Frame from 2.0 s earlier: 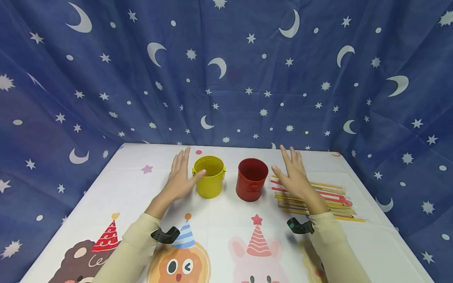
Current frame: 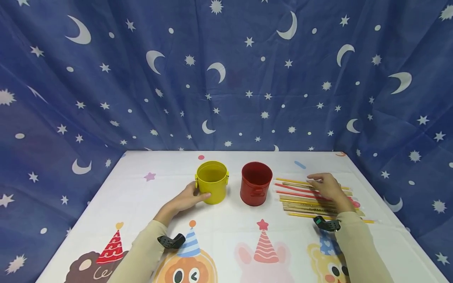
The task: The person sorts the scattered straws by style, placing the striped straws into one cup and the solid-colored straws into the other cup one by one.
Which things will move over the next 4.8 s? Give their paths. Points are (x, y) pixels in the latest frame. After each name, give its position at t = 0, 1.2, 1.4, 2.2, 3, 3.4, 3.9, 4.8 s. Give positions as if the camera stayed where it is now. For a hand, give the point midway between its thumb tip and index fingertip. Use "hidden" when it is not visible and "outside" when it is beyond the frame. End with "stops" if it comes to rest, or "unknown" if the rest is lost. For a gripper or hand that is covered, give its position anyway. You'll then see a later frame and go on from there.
yellow wrapped straw: (310, 183) (312, 184) (314, 178) (304, 153) (319, 144) (316, 141) (293, 138) (257, 142)
right hand: (307, 180) (311, 183) (312, 178) (304, 157) (308, 152) (306, 148) (284, 143) (251, 148)

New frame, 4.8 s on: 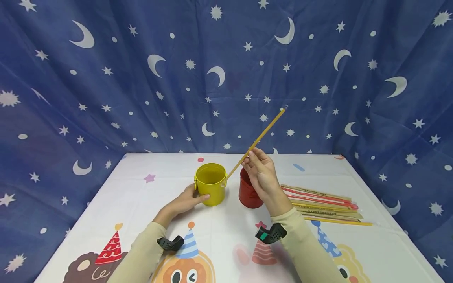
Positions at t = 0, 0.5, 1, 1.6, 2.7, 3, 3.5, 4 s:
yellow wrapped straw: (256, 144) (246, 150) (236, 157) (232, 164) stops
right hand: (249, 149) (241, 156) (230, 165) (233, 161) (264, 153) (274, 158) (286, 160) (286, 174)

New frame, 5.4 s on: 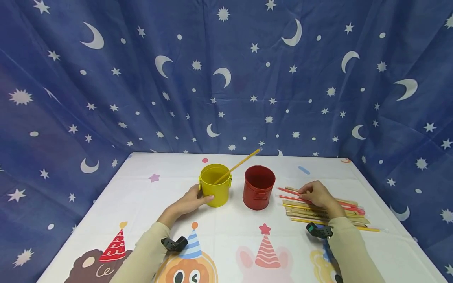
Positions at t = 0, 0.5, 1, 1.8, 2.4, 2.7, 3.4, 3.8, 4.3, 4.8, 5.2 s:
red wrapped straw: (314, 197) (313, 194) (309, 180) (315, 160) (304, 161) (293, 165) (289, 164) (286, 165) (279, 155) (268, 155) (258, 160)
right hand: (298, 195) (300, 191) (303, 178) (317, 153) (311, 152) (303, 156) (297, 159) (293, 159) (288, 149) (274, 153) (265, 158)

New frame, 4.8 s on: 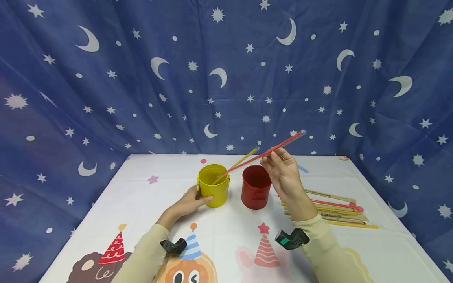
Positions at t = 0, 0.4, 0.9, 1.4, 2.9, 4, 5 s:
red wrapped straw: (264, 154) (254, 160) (247, 164) (242, 168) (236, 170) stops
right hand: (270, 152) (261, 157) (254, 162) (247, 166) (260, 158) (284, 163) (297, 190)

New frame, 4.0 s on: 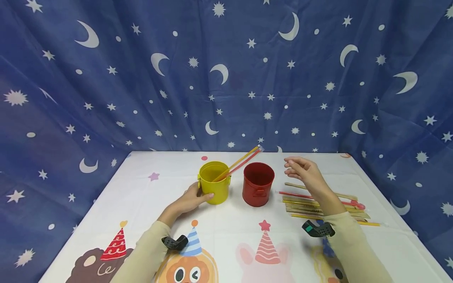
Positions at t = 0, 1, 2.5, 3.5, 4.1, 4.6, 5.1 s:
red wrapped straw: (319, 199) (319, 199) (314, 190) (306, 175) (303, 167) (309, 159) (285, 153)
right hand: (285, 160) (298, 188) (307, 190) (303, 172) (303, 167) (309, 158) (287, 149)

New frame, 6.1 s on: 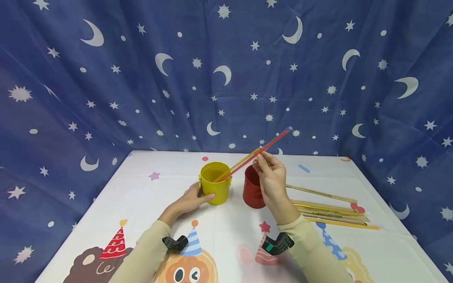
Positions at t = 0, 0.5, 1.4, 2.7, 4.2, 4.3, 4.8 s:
red wrapped straw: (254, 156) (241, 166) stops
yellow wrapped straw: (322, 208) (322, 208) (322, 208) (322, 208) (321, 209) (321, 209) (321, 196)
right hand: (256, 155) (254, 159) (284, 164) (298, 197) (300, 207) (300, 206) (305, 191)

